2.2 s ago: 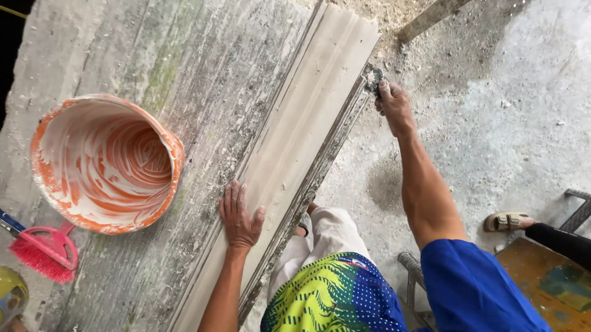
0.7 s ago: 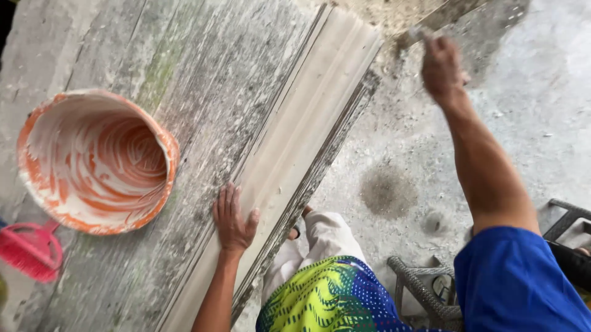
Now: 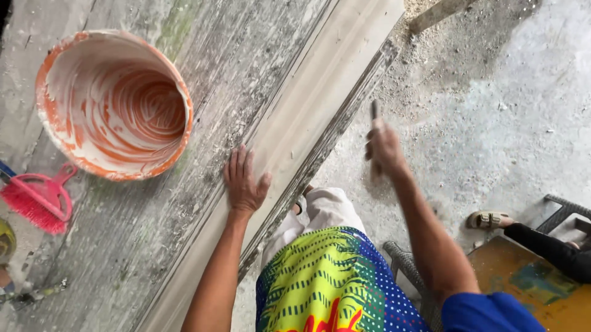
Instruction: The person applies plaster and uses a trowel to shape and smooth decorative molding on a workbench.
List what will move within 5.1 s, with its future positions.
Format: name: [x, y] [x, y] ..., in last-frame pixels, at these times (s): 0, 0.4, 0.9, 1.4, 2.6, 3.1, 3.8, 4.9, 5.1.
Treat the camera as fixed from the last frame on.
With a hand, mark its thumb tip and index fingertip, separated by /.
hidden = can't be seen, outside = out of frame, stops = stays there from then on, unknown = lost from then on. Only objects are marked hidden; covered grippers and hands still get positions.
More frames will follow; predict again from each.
small metal scraper with wooden handle: [376, 120] [307, 179] [297, 163] [392, 32] [417, 11] [419, 4] [411, 2] outside outside
left hand: [269, 174]/[250, 152] [261, 181]/[247, 161] [250, 214]/[231, 194] [280, 163]/[253, 145] [404, 31]/outside [401, 30]/outside [405, 30]/outside stops
right hand: [379, 123]/[371, 133] [304, 172]/[309, 159] [291, 167]/[299, 160] [391, 30]/[385, 38] [432, 9]/[416, 12] [431, 3]/[413, 10] outside/[403, 4] outside/[394, 7] outside

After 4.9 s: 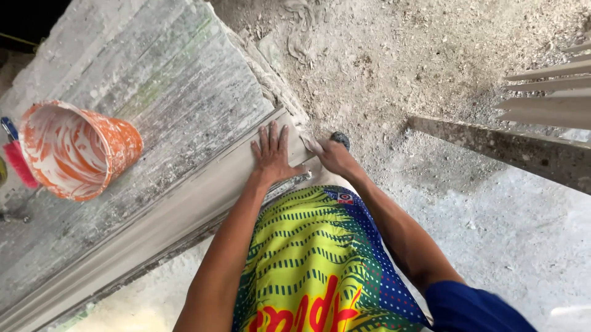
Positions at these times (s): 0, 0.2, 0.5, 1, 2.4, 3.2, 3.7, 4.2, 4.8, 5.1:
small metal scraper with wooden handle: [311, 145] [299, 119] [297, 121] [309, 102] [253, 56] [214, 163] [304, 103] [256, 129] [256, 127] [285, 103]
left hand: [308, 171]/[283, 126] [306, 171]/[283, 126] [306, 172]/[283, 127] [304, 167]/[280, 128] [157, 234]/[143, 233] [162, 237]/[156, 248] [173, 227]/[165, 243] stops
right hand: [309, 140]/[310, 148] [296, 118]/[300, 129] [293, 119]/[295, 125] [308, 97]/[308, 105] [251, 74]/[258, 74] [216, 170]/[217, 160] [309, 109]/[313, 97] [261, 133]/[265, 129] [262, 128]/[263, 123] [292, 106]/[296, 99]

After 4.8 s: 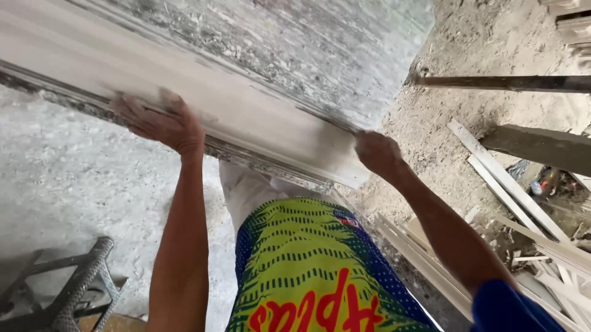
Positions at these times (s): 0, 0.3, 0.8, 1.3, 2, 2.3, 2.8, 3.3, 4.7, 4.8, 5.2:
small metal scraper with wooden handle: [355, 132] [378, 140] [408, 112] [424, 113] [387, 132] [354, 131] [375, 146] [336, 124] [283, 104] [220, 78] [277, 93]
left hand: [171, 97]/[124, 95] [171, 94]/[123, 94] [172, 113]/[132, 115] [165, 122]/[132, 127] [150, 106]/[112, 115] [149, 106]/[112, 113] [151, 107]/[112, 113] [152, 104]/[111, 110] [164, 104]/[119, 115] [161, 103]/[116, 114] [155, 100]/[111, 112]
right hand: [362, 142]/[363, 138] [383, 150]/[386, 148] [409, 106]/[407, 104] [420, 121]/[419, 120] [392, 142]/[385, 133] [360, 139]/[362, 134] [382, 153]/[377, 144] [342, 131]/[334, 122] [286, 109]/[285, 99] [219, 83]/[220, 75] [280, 99]/[284, 99]

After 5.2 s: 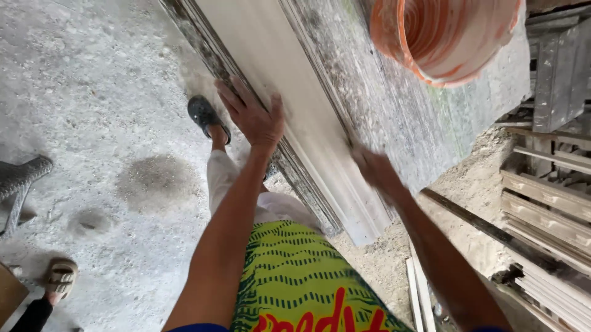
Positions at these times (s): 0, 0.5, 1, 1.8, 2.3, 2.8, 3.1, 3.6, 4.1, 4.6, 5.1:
small metal scraper with wooden handle: [354, 145] outside [269, 1] outside outside outside outside outside outside outside hidden
left hand: [277, 97]/[232, 81] [262, 88]/[218, 72] outside outside outside outside outside outside outside outside unknown
right hand: [356, 151]/[352, 152] outside outside/[272, 23] outside outside outside outside outside outside outside unknown

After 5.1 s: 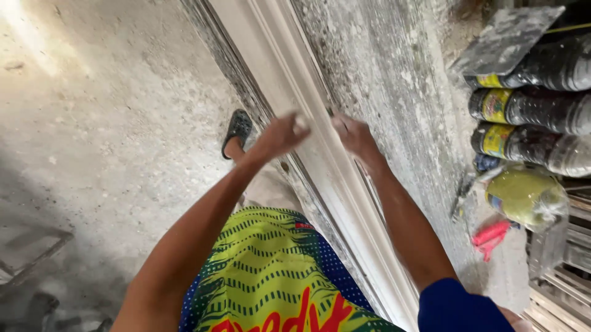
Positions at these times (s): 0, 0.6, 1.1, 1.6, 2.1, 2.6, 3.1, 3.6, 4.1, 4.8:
small metal scraper with wooden handle: [333, 115] [361, 165] [346, 135] [337, 117] outside [286, 3] outside outside outside outside
left hand: [310, 130]/[302, 112] [290, 66]/[248, 16] [292, 71]/[247, 17] [291, 77]/[248, 22] [287, 64]/[246, 13] outside outside outside outside outside
right hand: [337, 122]/[336, 112] [363, 173]/[363, 163] [347, 143]/[349, 137] [338, 121]/[341, 114] outside/[279, 7] outside/[287, 16] outside outside outside outside

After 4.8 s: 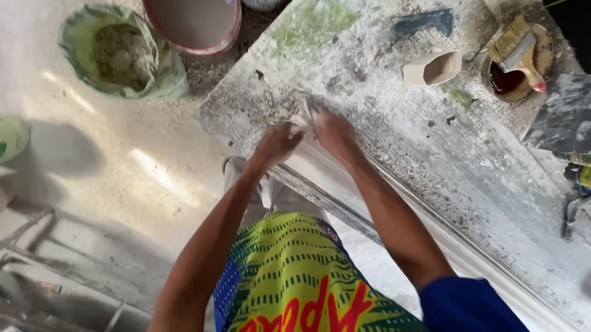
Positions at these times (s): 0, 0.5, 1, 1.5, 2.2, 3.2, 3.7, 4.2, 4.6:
small metal scraper with wooden handle: [311, 111] [309, 111] [316, 108] [293, 96] [221, 109] [193, 143] [345, 183] [320, 148] [318, 125]
left hand: [305, 135]/[294, 137] [293, 112]/[292, 100] [295, 119]/[298, 107] [273, 110]/[275, 97] [203, 93]/[216, 92] [186, 106]/[202, 114] [117, 76]/[83, 36] [268, 107]/[270, 91] [242, 95]/[245, 81]
right hand: [316, 120]/[322, 106] [319, 123]/[322, 121] [319, 119]/[325, 124] [296, 101]/[297, 94] [229, 117]/[238, 123] [198, 153]/[205, 164] [359, 179]/[345, 180] [334, 144]/[324, 140] [319, 123]/[331, 136]

